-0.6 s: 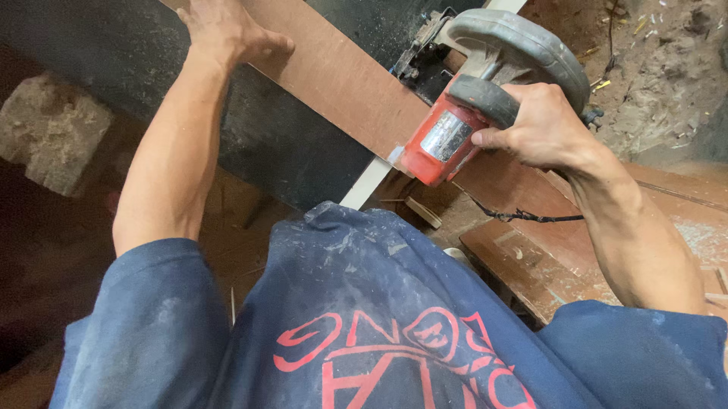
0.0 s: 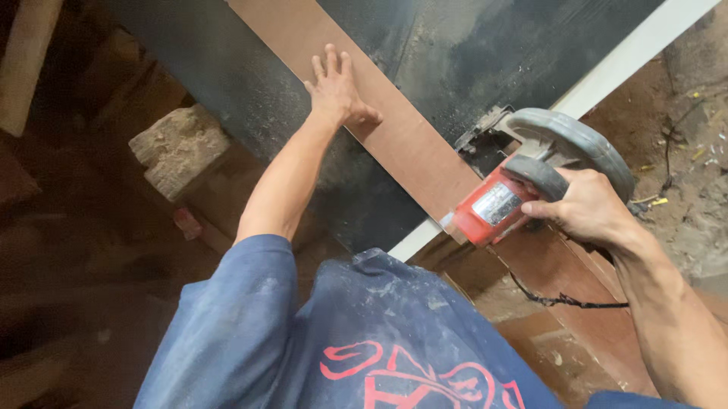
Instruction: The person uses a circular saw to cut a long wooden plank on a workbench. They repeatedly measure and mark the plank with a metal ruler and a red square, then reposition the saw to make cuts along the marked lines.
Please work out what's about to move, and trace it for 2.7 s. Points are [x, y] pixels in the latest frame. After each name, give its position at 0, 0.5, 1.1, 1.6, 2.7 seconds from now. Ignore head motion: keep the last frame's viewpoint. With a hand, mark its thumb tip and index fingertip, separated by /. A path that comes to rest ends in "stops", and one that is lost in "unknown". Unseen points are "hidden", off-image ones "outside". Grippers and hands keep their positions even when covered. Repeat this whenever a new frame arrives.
red and grey circular saw: [532, 173] [533, 169] [531, 165] [518, 151] [491, 126]
right hand: [526, 213]/[526, 188] [523, 206]/[522, 175] [519, 201]/[510, 161] [506, 188]/[497, 146] [484, 160]/[474, 133]

